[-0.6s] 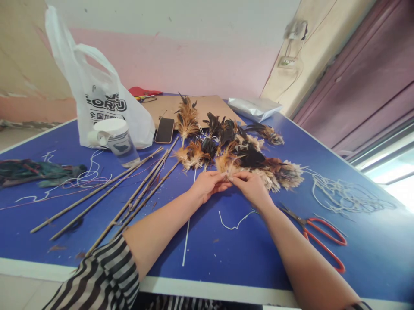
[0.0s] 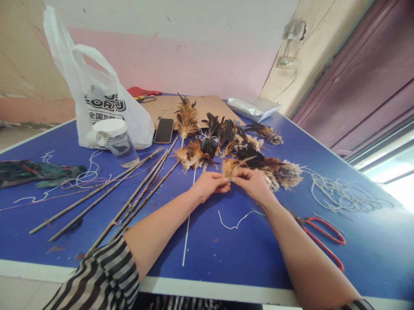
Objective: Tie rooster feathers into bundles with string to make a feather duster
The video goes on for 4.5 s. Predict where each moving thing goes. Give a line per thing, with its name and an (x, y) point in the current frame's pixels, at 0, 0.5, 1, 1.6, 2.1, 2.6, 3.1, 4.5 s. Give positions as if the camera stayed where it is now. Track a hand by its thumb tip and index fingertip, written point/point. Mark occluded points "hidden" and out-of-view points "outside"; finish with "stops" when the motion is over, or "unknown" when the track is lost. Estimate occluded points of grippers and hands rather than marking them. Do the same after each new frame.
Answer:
small bunch of golden-brown rooster feathers: (232, 168) (229, 162) (223, 161) (225, 164) (225, 163) (230, 164) (220, 161) (232, 166)
left hand: (232, 180)/(231, 181) (229, 175)/(230, 176) (229, 172)/(234, 172) (231, 175)/(231, 176) (232, 176)/(233, 177) (233, 178)/(233, 179) (222, 169)/(224, 169) (232, 179)/(232, 183)

